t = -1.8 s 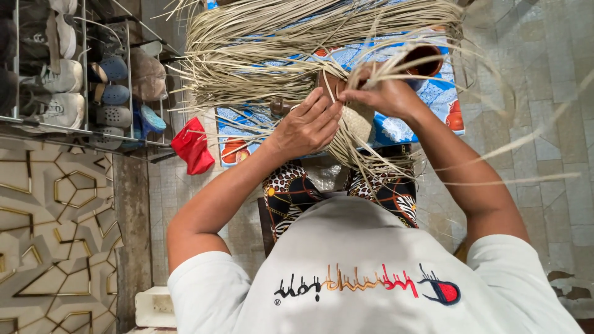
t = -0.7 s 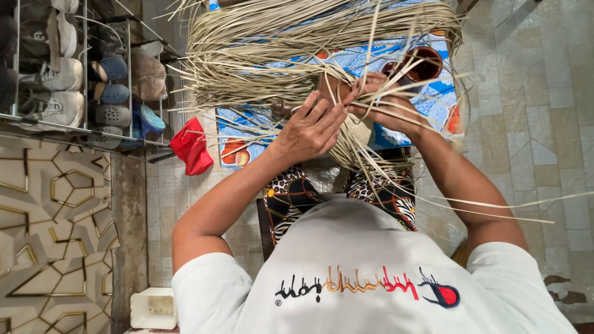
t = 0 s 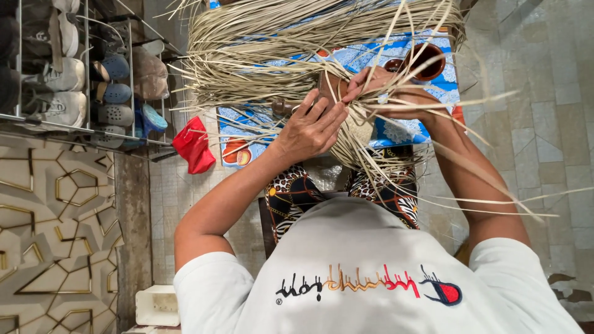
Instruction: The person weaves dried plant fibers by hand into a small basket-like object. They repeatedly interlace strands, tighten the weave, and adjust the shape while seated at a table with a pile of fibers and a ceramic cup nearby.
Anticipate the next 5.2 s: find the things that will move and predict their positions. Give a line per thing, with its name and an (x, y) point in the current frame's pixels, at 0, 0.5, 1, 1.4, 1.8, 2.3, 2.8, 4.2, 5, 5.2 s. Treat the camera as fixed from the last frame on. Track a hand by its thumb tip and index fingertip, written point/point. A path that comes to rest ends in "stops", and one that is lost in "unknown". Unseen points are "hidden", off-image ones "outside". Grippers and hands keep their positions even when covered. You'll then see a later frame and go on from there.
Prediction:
left hand: (340, 127)/(347, 113) (338, 128)/(348, 114) (339, 128)/(347, 112) (342, 130)/(350, 112) (341, 131)/(349, 113) (342, 133)/(352, 112) (341, 134)/(351, 112) (342, 136)/(352, 112) (357, 139)/(358, 109) (358, 142)/(361, 107)
right hand: (362, 114)/(352, 91) (342, 101)/(345, 92) (358, 119)/(360, 101) (352, 99)/(349, 94) (361, 92)/(359, 94) (346, 96)/(351, 91) (370, 126)/(366, 123) (347, 102)/(352, 95) (346, 111)/(351, 106) (455, 59)/(463, 77)

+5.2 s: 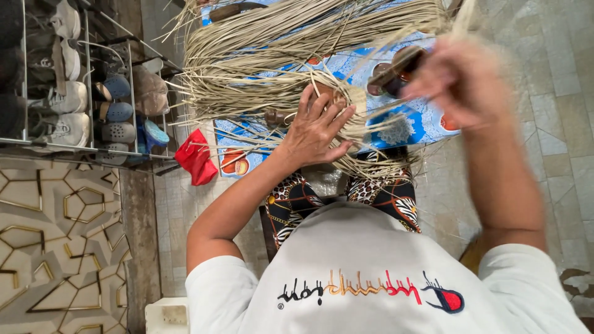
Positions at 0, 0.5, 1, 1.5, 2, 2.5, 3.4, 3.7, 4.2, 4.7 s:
left hand: (352, 141)/(352, 107) (350, 139)/(359, 106) (353, 139)/(357, 108) (354, 139)/(357, 111) (354, 143)/(360, 113) (359, 147)/(365, 112) (340, 122)/(337, 116) (336, 120)/(337, 119) (332, 125)/(330, 120) (332, 130)/(320, 114)
right hand: (438, 54)/(447, 71) (440, 90)/(436, 89) (355, 100)/(360, 104) (354, 103)/(356, 103) (352, 95)/(357, 101) (283, 40)/(271, 64) (361, 131)/(357, 112) (361, 130)/(355, 111) (357, 134)/(353, 113) (343, 144)/(341, 121)

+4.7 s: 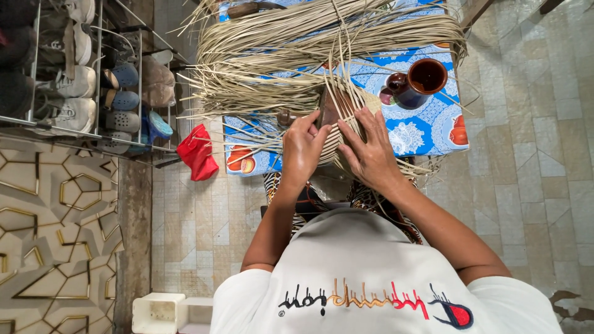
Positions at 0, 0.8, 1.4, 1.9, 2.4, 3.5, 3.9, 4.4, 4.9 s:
partly woven fiber basket with loose strands: (342, 131) (341, 123) (343, 127) (355, 129) (355, 130) (352, 128) (354, 126) stops
left hand: (329, 130)/(319, 113) (328, 129)/(317, 103) (327, 129)/(322, 109) (327, 132)/(335, 119) (326, 129)/(321, 104) (326, 128)/(322, 100) (325, 128)/(320, 99) (330, 125)/(325, 97) (330, 125)/(326, 97)
right hand: (339, 145)/(338, 121) (334, 148)/(330, 127) (333, 145)/(328, 128) (359, 143)/(361, 117) (362, 154)/(361, 105) unknown

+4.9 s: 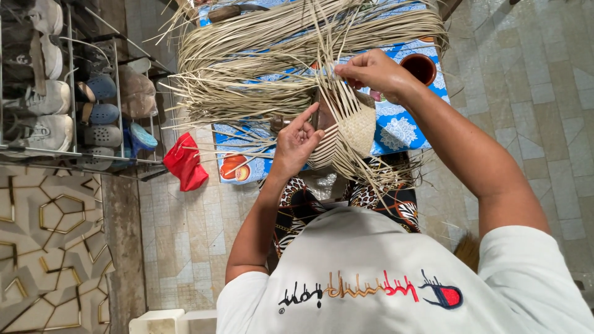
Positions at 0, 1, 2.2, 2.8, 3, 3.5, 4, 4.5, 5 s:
partly woven fiber basket with loose strands: (347, 128) (346, 134) (342, 138) stops
left hand: (322, 131)/(315, 103) (321, 134)/(313, 104) (315, 131)/(324, 121) (315, 136)/(331, 122) (314, 137)/(330, 123) (313, 136)/(330, 126) (302, 139)/(329, 121) (310, 146)/(326, 119) (322, 136)/(333, 121)
right hand: (333, 70)/(348, 88) (415, 202)/(401, 201) (353, 140)/(333, 125) (337, 133)/(335, 121) (337, 132)/(331, 126) (338, 128)/(336, 121) (329, 112)/(327, 108) (335, 115)/(338, 111) (338, 132)/(334, 123)

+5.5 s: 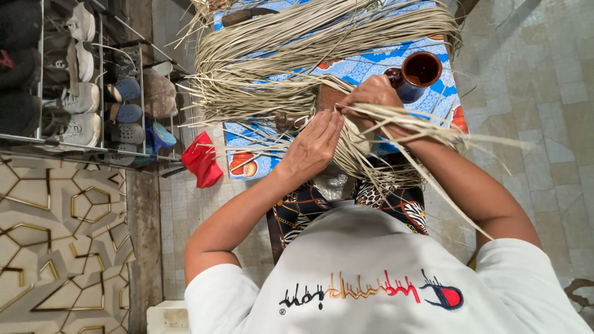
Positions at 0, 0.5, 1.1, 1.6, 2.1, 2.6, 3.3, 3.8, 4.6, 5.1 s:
left hand: (333, 135)/(342, 121) (337, 135)/(346, 124) (337, 129)/(352, 114) (337, 130)/(347, 119) (336, 127)/(350, 116) (336, 128)/(349, 115) (338, 127)/(349, 118) (339, 124)/(353, 115) (333, 127)/(349, 116) (335, 127)/(352, 114)
right hand: (344, 110)/(342, 104) (341, 109)/(346, 109) (377, 139)/(356, 118) (347, 101)/(348, 98) (356, 108)/(356, 108) (355, 112)/(358, 104) (349, 91)/(349, 92) (367, 130)/(363, 125) (361, 113)/(360, 66) (381, 127)/(382, 121)

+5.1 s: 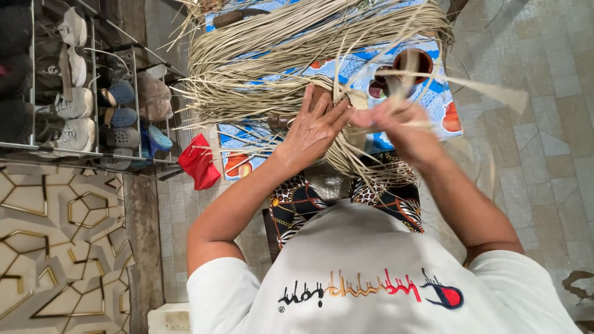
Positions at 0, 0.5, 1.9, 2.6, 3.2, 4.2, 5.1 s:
partly woven fiber basket with loose strands: (350, 130) (353, 125) (354, 127) (357, 128) (357, 126) (360, 116) (348, 133)
left hand: (330, 123)/(346, 109) (331, 125)/(355, 107) (326, 123)/(358, 105) (320, 127)/(359, 106) (322, 127)/(359, 106) (346, 128)/(356, 110) (304, 169)/(317, 152)

